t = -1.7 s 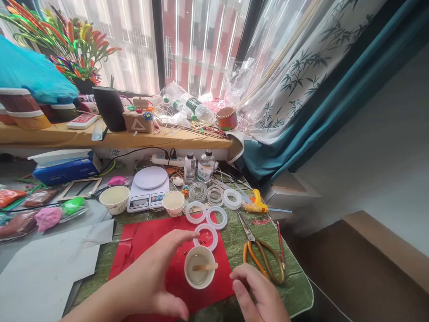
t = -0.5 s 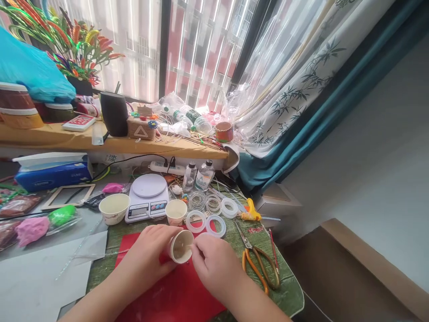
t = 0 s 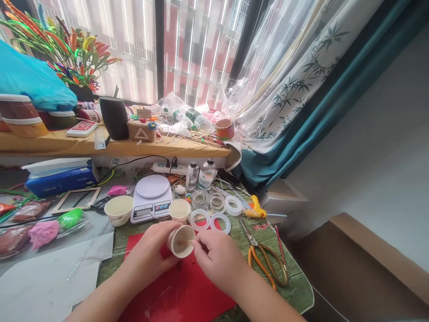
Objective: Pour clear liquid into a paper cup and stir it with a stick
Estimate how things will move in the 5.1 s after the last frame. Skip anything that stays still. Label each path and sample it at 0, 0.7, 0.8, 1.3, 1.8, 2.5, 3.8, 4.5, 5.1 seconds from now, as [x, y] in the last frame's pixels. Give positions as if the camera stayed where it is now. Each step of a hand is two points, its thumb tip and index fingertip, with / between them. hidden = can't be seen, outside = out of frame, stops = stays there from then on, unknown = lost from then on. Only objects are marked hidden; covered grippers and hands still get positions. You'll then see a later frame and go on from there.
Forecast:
white paper cup with clear liquid: [182, 241] [188, 249] [184, 246] [184, 246] [185, 245] [187, 248] stops
wooden stirring stick: [190, 241] [195, 252] [193, 247] [192, 239] [192, 245] [193, 243] [191, 249] [193, 251] [195, 246]
left hand: [176, 249]/[184, 228] [183, 258]/[188, 235] [183, 257]/[187, 233] [181, 255]/[187, 232] [182, 255]/[189, 232] stops
right hand: [198, 240]/[206, 252] [205, 248]/[212, 262] [205, 249]/[213, 262] [204, 239]/[210, 255] [202, 241]/[206, 253] [202, 244]/[207, 256] stops

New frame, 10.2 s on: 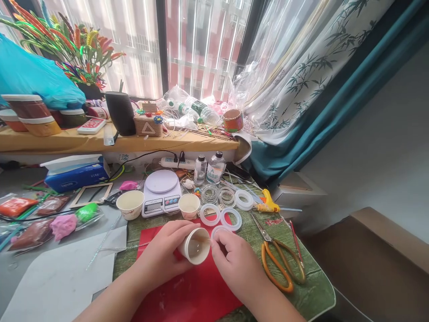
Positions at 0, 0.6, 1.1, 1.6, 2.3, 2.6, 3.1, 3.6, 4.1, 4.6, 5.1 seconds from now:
wooden stirring stick: [204, 240] [205, 246] [204, 239] [204, 246] [207, 243] [207, 246] [206, 250] [208, 246] [208, 240] [207, 243] [210, 248]

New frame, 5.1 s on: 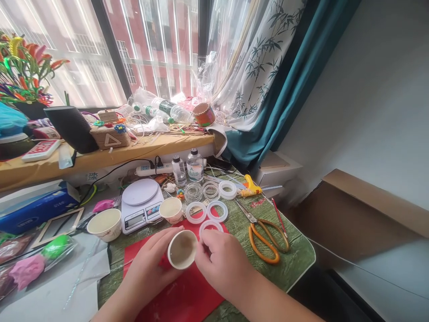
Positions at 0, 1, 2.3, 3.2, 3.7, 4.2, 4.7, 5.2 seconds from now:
white paper cup with clear liquid: [182, 250] [181, 250] [177, 256] [176, 254] [176, 257] [175, 258] [179, 255] [181, 255]
wooden stirring stick: [192, 250] [189, 248] [183, 253] [182, 251] [182, 255] [182, 254] [184, 248] [188, 256]
left hand: [179, 256]/[182, 233] [183, 257]/[184, 234] [181, 259]/[184, 242] [177, 267]/[179, 239] [184, 260]/[185, 248] [182, 260]/[183, 241] [183, 261]/[186, 241] [183, 260]/[187, 241]
right hand: [198, 249]/[209, 259] [196, 249]/[207, 258] [195, 246]/[205, 257] [191, 253]/[201, 263] [190, 253]/[200, 262] [190, 250]/[200, 260] [193, 251]/[203, 260] [197, 248]/[206, 257]

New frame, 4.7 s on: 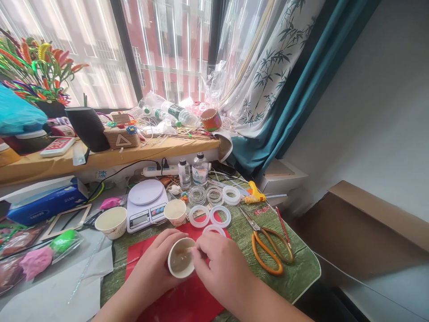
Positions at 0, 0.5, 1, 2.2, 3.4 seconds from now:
wooden stirring stick: [189, 250] [192, 259] [195, 246] [193, 243] [190, 250]
right hand: [198, 254]/[207, 264] [201, 252]/[211, 261] [204, 249]/[211, 259] [203, 245]/[211, 257] [204, 245]/[212, 255]

